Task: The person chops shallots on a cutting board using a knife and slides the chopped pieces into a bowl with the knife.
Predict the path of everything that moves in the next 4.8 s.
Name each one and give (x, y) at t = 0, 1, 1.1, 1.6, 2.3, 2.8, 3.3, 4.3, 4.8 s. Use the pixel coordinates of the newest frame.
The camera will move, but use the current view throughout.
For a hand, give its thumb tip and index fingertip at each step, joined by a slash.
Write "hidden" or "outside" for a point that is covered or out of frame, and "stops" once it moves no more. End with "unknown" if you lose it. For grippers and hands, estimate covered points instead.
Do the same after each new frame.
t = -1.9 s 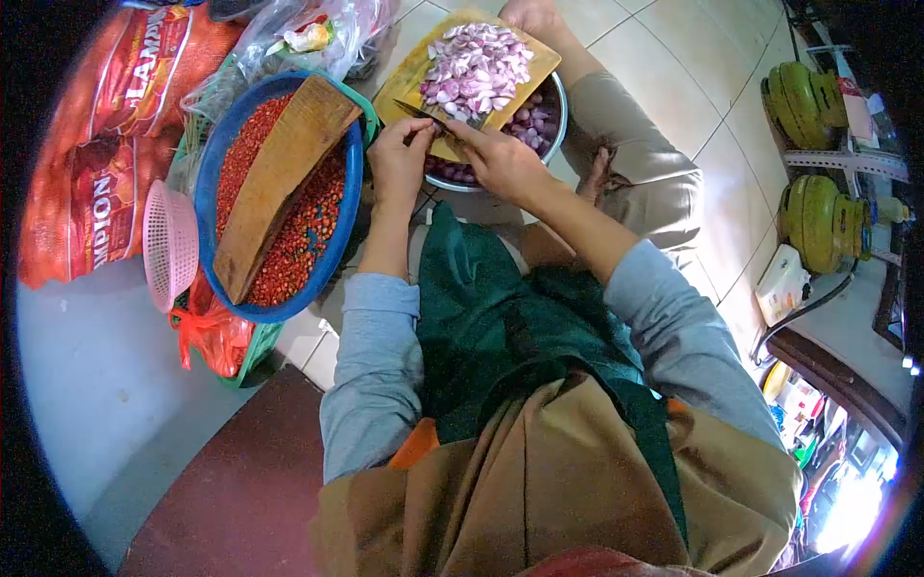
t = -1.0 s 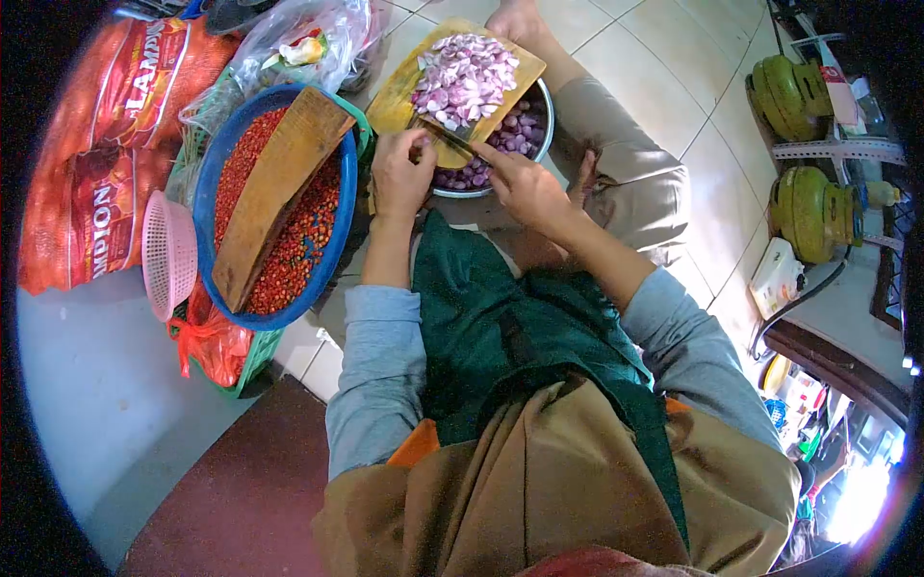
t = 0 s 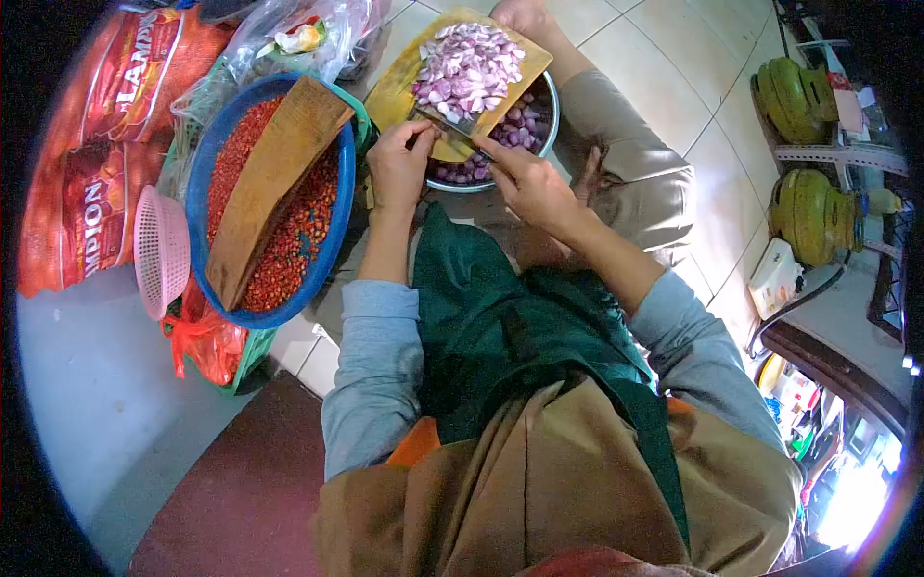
kitchen knife: (456, 133) (453, 140) (465, 148) (441, 131) (460, 142) (441, 133) (475, 139) stops
right hand: (491, 172)/(479, 136) (486, 177)/(473, 146) (499, 183)/(486, 150) (470, 165)/(458, 132) (497, 178)/(482, 142) (468, 167)/(456, 135) (503, 172)/(494, 139) (506, 182)/(495, 146) (505, 180)/(493, 145)

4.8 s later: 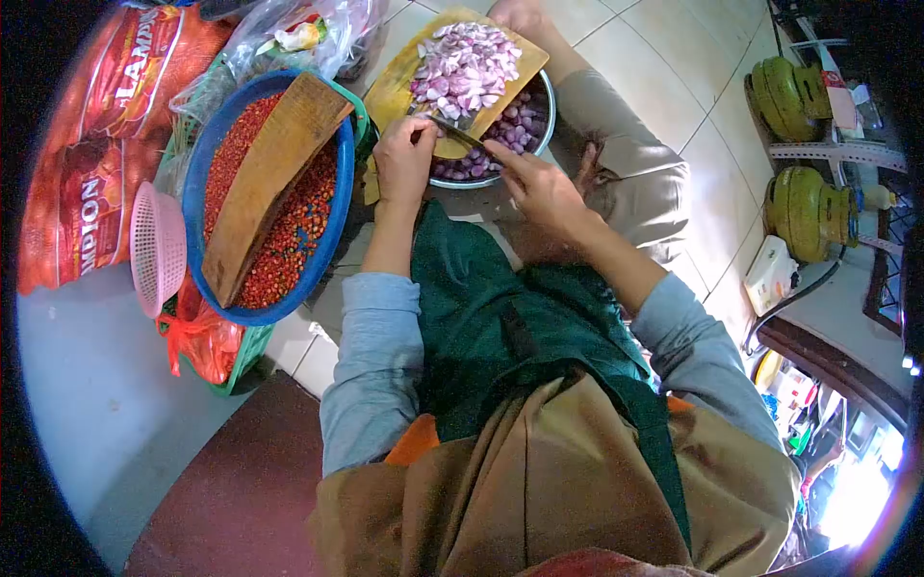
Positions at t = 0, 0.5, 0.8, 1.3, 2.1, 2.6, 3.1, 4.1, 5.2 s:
kitchen knife: (468, 140) (453, 134) (462, 141) (455, 136) (447, 129) (443, 127) (433, 124) (437, 132) (450, 140)
right hand: (503, 176)/(490, 141) (486, 172)/(473, 137) (492, 174)/(479, 138) (485, 169)/(472, 136) (476, 161)/(466, 130) (472, 156)/(460, 125) (457, 158)/(449, 126) (470, 166)/(456, 132) (479, 171)/(469, 138)

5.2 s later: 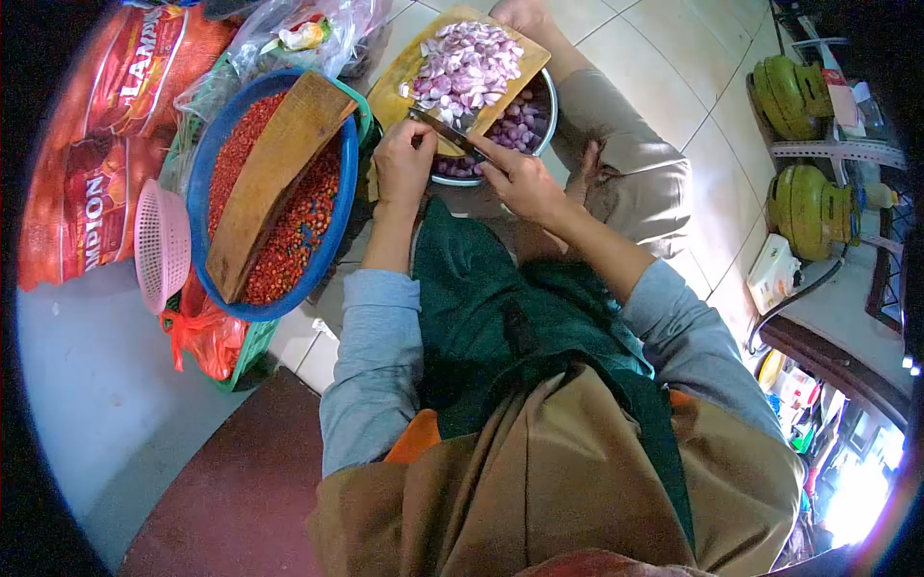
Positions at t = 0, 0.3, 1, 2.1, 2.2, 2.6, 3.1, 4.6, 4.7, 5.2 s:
kitchen knife: (453, 137) (440, 128) (468, 124) (537, 121) (529, 143) (524, 120) (457, 115) (489, 101) (499, 99) (519, 97)
left hand: (432, 132)/(426, 128) (432, 131)/(427, 126) (422, 114)/(419, 107) (418, 100)/(419, 79) (418, 97)/(416, 83) (402, 99)/(400, 78) (387, 100)/(381, 76) (423, 139)/(397, 102) (428, 134)/(393, 103) (444, 142)/(403, 108)
right hand: (482, 168)/(472, 135) (466, 158)/(457, 128) (509, 160)/(492, 127) (563, 143)/(564, 123) (550, 162)/(552, 141) (532, 132)/(532, 109) (500, 130)/(499, 112) (525, 139)/(530, 123) (525, 135)/(531, 124) (537, 150)/(555, 139)

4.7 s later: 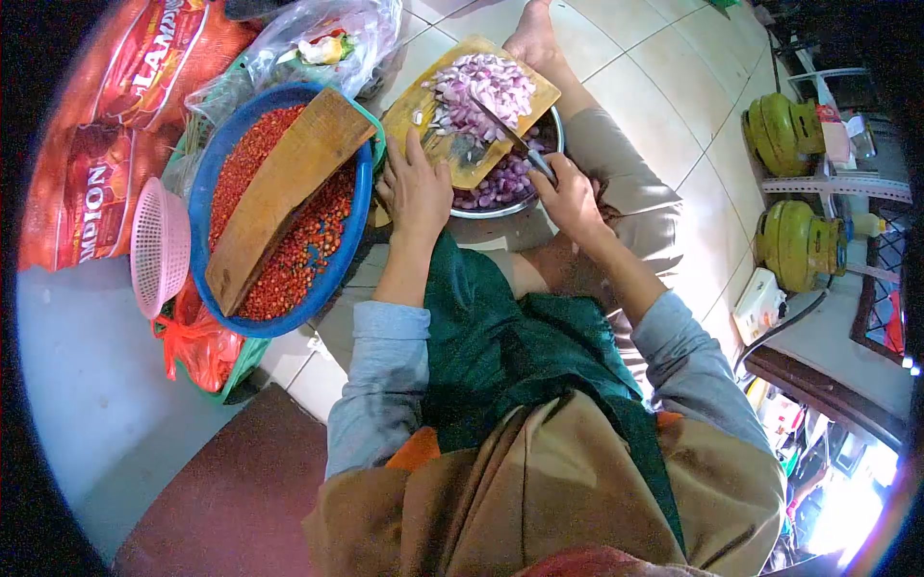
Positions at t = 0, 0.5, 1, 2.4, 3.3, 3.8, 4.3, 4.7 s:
kitchen knife: (511, 136) (530, 135) (560, 140) (568, 137) (588, 131) (583, 138) (525, 185) (543, 157)
pile of chopped shallots: (482, 97) (488, 104) (514, 118) stops
left hand: (439, 165)/(409, 130) (454, 174)/(418, 137) (442, 127)/(413, 104) (398, 99)/(392, 95) (510, 94)/(513, 89) (452, 137)/(446, 123) (530, 110)/(555, 103) (789, 439)/(815, 416)
right hand: (534, 173)/(540, 162) (544, 187)/(561, 178) (570, 195)/(583, 184) (579, 185)/(590, 183) (590, 174)/(594, 175) (590, 184)/(594, 176) (548, 215)/(545, 191) (565, 193)/(567, 177)

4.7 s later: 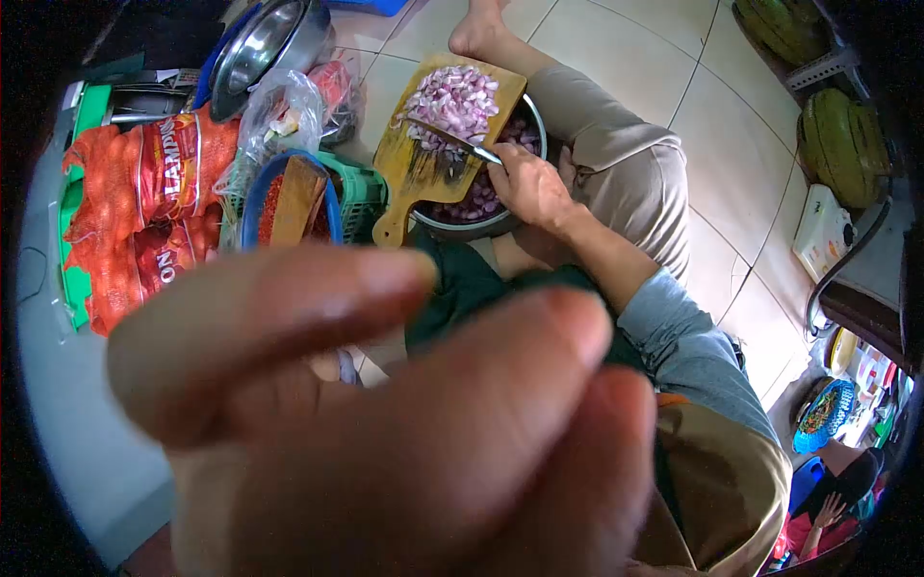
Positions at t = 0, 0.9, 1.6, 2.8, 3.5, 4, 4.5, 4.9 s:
kitchen knife: (459, 141) (446, 127) (473, 87) (431, 177) (412, 164) (422, 165) (415, 166) (401, 162)
pile of chopped shallots: (452, 105) (430, 105) (418, 101) stops
left hand: (511, 498)/(580, 487) (399, 200)/(387, 177) (484, 163)/(478, 158) (394, 172)/(388, 166) (400, 166)/(394, 161) stops
right hand: (495, 166)/(495, 149) (477, 158)/(483, 153) (502, 129)/(508, 120) (469, 194)/(455, 173) (446, 187)/(426, 163) (458, 191)/(440, 168) (447, 188)/(432, 164) (430, 185)/(414, 161)

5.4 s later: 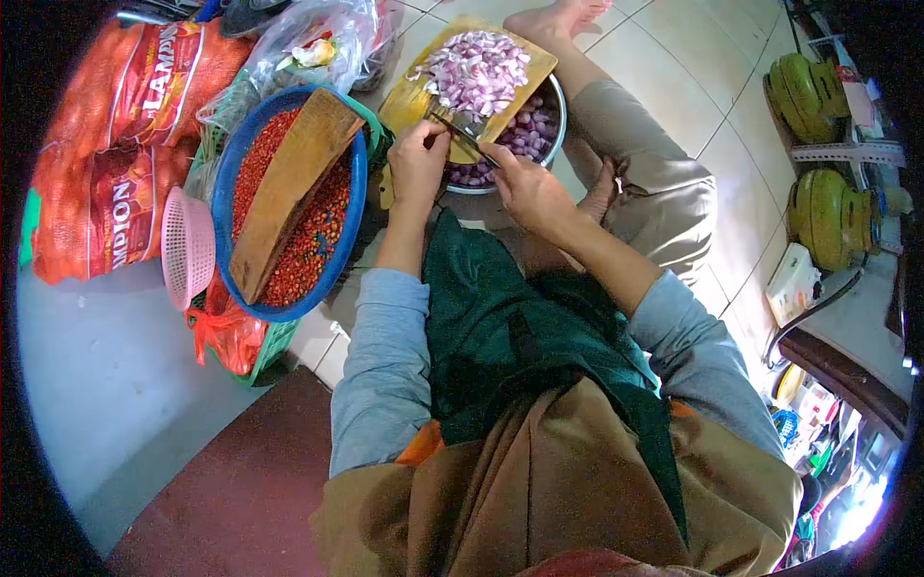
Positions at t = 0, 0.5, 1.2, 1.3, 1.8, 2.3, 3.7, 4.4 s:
kitchen knife: (466, 140) (477, 149) (444, 123) (439, 120) (471, 151) (476, 138) (471, 147) (466, 146)
right hand: (494, 174)/(485, 145) (535, 185)/(495, 149) (470, 158)/(456, 128) (468, 156)/(455, 128) (512, 189)/(489, 154) (519, 183)/(498, 142) (499, 177)/(490, 148) (495, 176)/(484, 147)

